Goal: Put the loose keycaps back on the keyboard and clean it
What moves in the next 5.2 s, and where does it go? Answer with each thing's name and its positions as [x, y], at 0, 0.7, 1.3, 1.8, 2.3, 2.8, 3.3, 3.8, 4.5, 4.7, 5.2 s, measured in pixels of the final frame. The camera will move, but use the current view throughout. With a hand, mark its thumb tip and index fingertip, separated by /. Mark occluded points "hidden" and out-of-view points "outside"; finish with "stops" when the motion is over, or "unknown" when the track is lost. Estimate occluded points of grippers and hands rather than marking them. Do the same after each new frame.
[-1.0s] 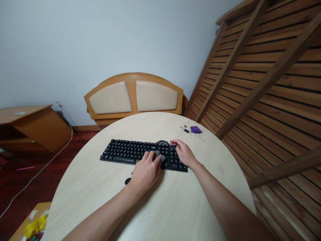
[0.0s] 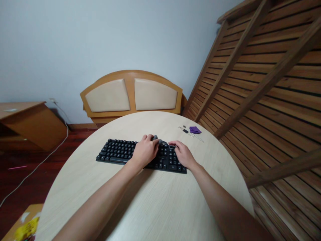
gray cleaning cloth: [156, 141] [158, 154] [163, 146] [151, 142] [150, 145] [149, 158] [147, 165] [143, 141] [141, 157] [140, 160] [133, 147]
left hand: [158, 145]/[159, 142] [157, 159]/[159, 155] [165, 152]/[165, 150] [153, 149]/[154, 145] [150, 151]/[151, 148] [147, 165]/[151, 157] [144, 173]/[148, 166] [144, 145]/[145, 143] [138, 163]/[142, 156] [137, 168]/[142, 159] [133, 153]/[136, 147]

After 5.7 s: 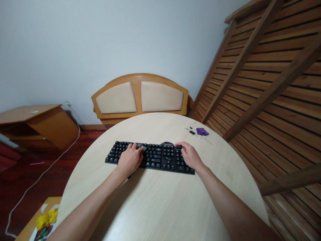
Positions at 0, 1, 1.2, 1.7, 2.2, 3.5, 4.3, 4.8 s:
black keyboard: [149, 156] [146, 156] [146, 156] [134, 156] stops
gray cleaning cloth: [141, 147] [140, 163] [146, 160] [161, 147] [164, 158] [171, 158] [165, 150] [166, 152]
left hand: [141, 154]/[143, 149] [138, 169]/[142, 162] [143, 166]/[147, 160] [164, 153]/[164, 150] [163, 165]/[165, 162] [173, 168]/[174, 165] [165, 156]/[167, 152] [167, 158]/[168, 154]
right hand: [183, 149]/[174, 146] [181, 145]/[178, 143] [186, 149]/[183, 148] [174, 155]/[172, 149] [172, 176]/[171, 145] [174, 175]/[172, 143] [174, 175]/[171, 145] [174, 175]/[171, 145]

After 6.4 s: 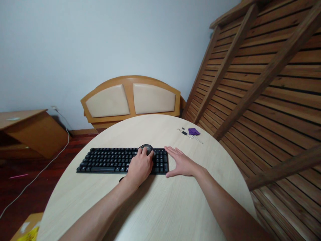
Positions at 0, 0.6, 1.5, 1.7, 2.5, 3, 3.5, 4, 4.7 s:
gray cleaning cloth: [149, 151] [149, 162] [148, 164] [146, 148] [145, 163] [147, 166] [162, 151] [162, 167] [151, 181]
left hand: [150, 159]/[153, 153] [147, 171]/[153, 160] [144, 172]/[151, 163] [144, 153]/[147, 147] [143, 169]/[147, 161] [144, 173]/[149, 165] [162, 157]/[164, 152] [160, 176]/[166, 170] [147, 178]/[142, 178]
right hand: [167, 178]/[163, 147] [166, 179]/[164, 146] [166, 178]/[164, 146] [166, 178]/[164, 147] [166, 178]/[164, 147] [166, 178]/[164, 147] [167, 178]/[165, 146] [166, 177]/[164, 147] [170, 163]/[172, 163]

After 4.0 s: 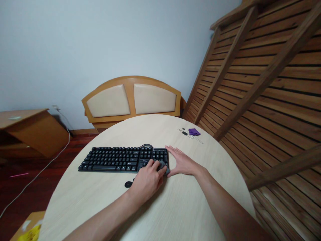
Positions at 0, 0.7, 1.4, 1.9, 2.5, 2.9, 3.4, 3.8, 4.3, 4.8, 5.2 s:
black keyboard: [125, 159] [125, 159] [125, 159] [125, 159] [125, 159] [125, 161] [145, 171] [154, 162] [172, 147] [181, 142] [183, 141]
gray cleaning cloth: [163, 167] [152, 180] [152, 167] [200, 135] [203, 137] [206, 139] stops
left hand: [161, 175]/[166, 170] [148, 177]/[143, 177] [146, 170]/[144, 165] [134, 160]/[131, 148] [136, 162]/[134, 151] [135, 164]/[136, 153] [141, 179]/[149, 163] [147, 165]/[147, 159] [169, 155]/[165, 145] [179, 149]/[175, 140] [180, 150]/[177, 140]
right hand: [167, 176]/[164, 147] [170, 163]/[172, 163] [153, 162]/[152, 158] [199, 126]/[199, 126] unknown

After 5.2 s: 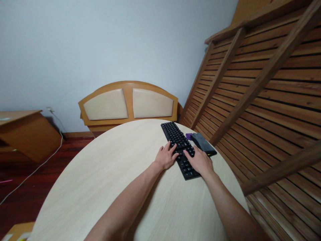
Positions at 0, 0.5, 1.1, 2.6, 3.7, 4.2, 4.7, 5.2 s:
black keyboard: [182, 145] [151, 159] [151, 159] [151, 159] [151, 159] [151, 159] [151, 159] [160, 157]
gray cleaning cloth: [203, 143] [203, 143] [203, 143] [203, 143] [203, 143] [205, 145] [195, 153] [196, 160]
purple keycap puller with small parts: [189, 136] [189, 136] [189, 136] [189, 136] [189, 136] [187, 136] [182, 139] [177, 145]
left hand: [179, 154]/[175, 145] [140, 180]/[140, 164] [141, 183]/[141, 166] unknown
right hand: [186, 150]/[191, 146] [161, 166]/[163, 154] [152, 182]/[153, 164] [171, 160]/[179, 148] [181, 143]/[185, 138] [183, 135]/[189, 134] [182, 140]/[185, 140] [178, 148]/[180, 146]

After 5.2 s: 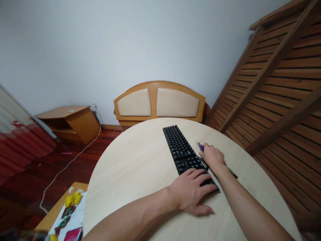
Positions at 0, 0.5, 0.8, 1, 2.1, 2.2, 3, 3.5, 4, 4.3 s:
black keyboard: [184, 153] [176, 150] [156, 146] [141, 145] [126, 143] stops
gray cleaning cloth: [224, 166] [225, 166] [224, 166] [224, 165] [200, 168] [200, 168] [182, 157] [177, 157] [178, 160] [167, 152]
purple keycap puller with small parts: [202, 147] [201, 148] [201, 149] [200, 149] [173, 151] [174, 151] [145, 150] [145, 149] [144, 151] [144, 152]
left hand: [214, 214]/[216, 188] [199, 193]/[201, 177] [167, 183]/[169, 172] [145, 177]/[148, 169] [182, 162]/[179, 152] [182, 161]/[179, 154] [142, 154]/[146, 154] [142, 154]/[146, 151] [140, 155]/[142, 149] [139, 154]/[141, 154]
right hand: [202, 150]/[205, 148] [202, 151]/[205, 149] [202, 151]/[204, 150] [202, 151]/[204, 150] [190, 146]/[199, 140] [191, 150]/[203, 140] [181, 157]/[182, 150] [174, 161]/[176, 159] [180, 184]/[177, 163] [165, 170]/[165, 155]

